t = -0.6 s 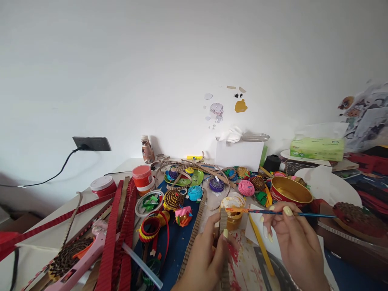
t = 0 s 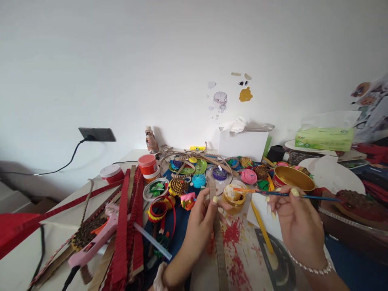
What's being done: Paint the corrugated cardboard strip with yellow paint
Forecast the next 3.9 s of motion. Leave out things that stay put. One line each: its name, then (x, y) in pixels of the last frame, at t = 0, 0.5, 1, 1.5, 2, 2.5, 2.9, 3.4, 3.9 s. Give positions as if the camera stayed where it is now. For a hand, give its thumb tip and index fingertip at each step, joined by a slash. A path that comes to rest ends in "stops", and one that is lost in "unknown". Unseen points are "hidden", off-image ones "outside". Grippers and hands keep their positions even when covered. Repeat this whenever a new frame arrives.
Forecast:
blue-handled paintbrush: (287, 195) (284, 198) (287, 197) (295, 207) (290, 209) (287, 208) (286, 208) (290, 208) (286, 208)
brown corrugated cardboard strip: (218, 234) (208, 259) (207, 249) (221, 235) (226, 234) stops
left hand: (218, 198)/(218, 193) (193, 186)/(191, 182) (203, 194)/(206, 194) (226, 207)/(221, 195) (230, 210)/(225, 200) stops
right hand: (293, 192)/(281, 194) (292, 196)/(278, 197) (295, 193)/(281, 195) (301, 202)/(284, 204) (292, 206)/(277, 207) (286, 206)/(272, 206) (288, 206)/(273, 206) (293, 205)/(278, 206) (286, 204)/(273, 205)

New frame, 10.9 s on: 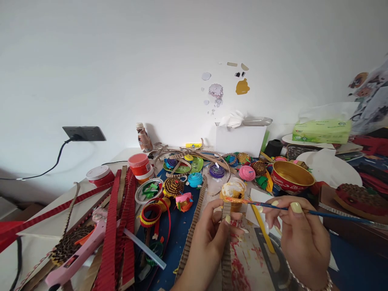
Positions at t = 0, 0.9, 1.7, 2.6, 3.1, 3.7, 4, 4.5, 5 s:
blue-handled paintbrush: (293, 210) (293, 209) (295, 209) (302, 206) (301, 208) (293, 209) (297, 209) (293, 209) (302, 208)
right hand: (292, 205)/(277, 209) (291, 203)/(278, 209) (292, 203)/(281, 208) (300, 201)/(285, 205) (300, 202)/(285, 207) (292, 202)/(279, 208) (296, 204)/(282, 209) (294, 202)/(281, 209) (299, 203)/(285, 208)

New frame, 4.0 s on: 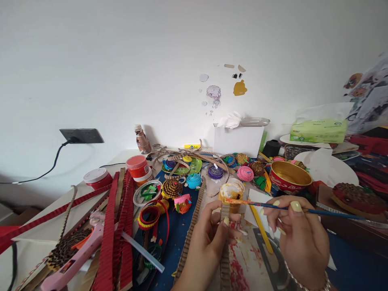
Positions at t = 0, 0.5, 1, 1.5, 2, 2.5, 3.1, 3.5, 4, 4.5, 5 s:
blue-handled paintbrush: (293, 209) (290, 209) (298, 208) (298, 214) (294, 214) (294, 212) (296, 217) (296, 216) (291, 215) (302, 214) (300, 213)
right hand: (292, 204)/(278, 210) (291, 203)/(278, 209) (295, 203)/(281, 209) (296, 207)/(282, 212) (292, 208)/(279, 212) (293, 206)/(280, 210) (295, 211)/(281, 216) (296, 210)/(282, 214) (290, 211)/(275, 214) (300, 209)/(287, 213) (298, 205)/(286, 211)

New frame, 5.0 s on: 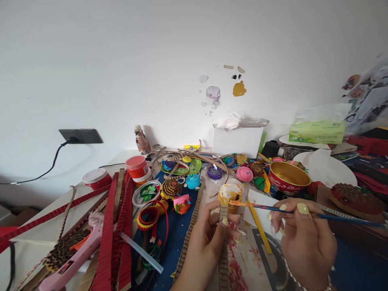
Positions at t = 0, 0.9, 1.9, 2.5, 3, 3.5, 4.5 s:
blue-handled paintbrush: (298, 213) (295, 212) (294, 209) (290, 209) (290, 209) (291, 209) (289, 212)
right hand: (297, 206)/(284, 211) (293, 205)/(281, 210) (291, 203)/(281, 209) (287, 204)/(276, 213) (287, 204)/(276, 213) (288, 203)/(278, 212) (286, 206)/(273, 210)

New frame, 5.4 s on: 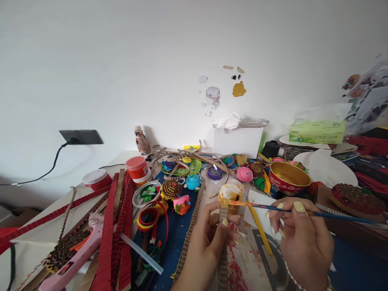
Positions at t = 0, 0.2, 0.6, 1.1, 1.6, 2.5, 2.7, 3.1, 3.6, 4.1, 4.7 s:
blue-handled paintbrush: (296, 212) (289, 210) (289, 194) (272, 186) (261, 187) (260, 186) (265, 186) (267, 186) (255, 183) (266, 184) (282, 197)
brown corrugated cardboard strip: (222, 247) (222, 246) (219, 245) (216, 247) (216, 245) (217, 248) (218, 248) (218, 247) (217, 240) stops
left hand: (230, 219)/(225, 208) (228, 217)/(223, 205) (222, 212)/(216, 203) (218, 210)/(212, 201) (216, 210)/(211, 201) (222, 212)/(215, 201) (221, 213)/(214, 201) (221, 212)/(215, 202) (220, 210)/(214, 199) (221, 210)/(215, 201) (220, 213)/(222, 206)
right hand: (294, 205)/(282, 210) (288, 205)/(275, 210) (282, 191)/(272, 193) (268, 184)/(263, 193) (258, 184)/(255, 196) (260, 179)/(256, 192) (266, 178)/(260, 190) (270, 178)/(263, 190) (252, 177)/(251, 190) (267, 176)/(262, 186) (292, 188)/(278, 196)

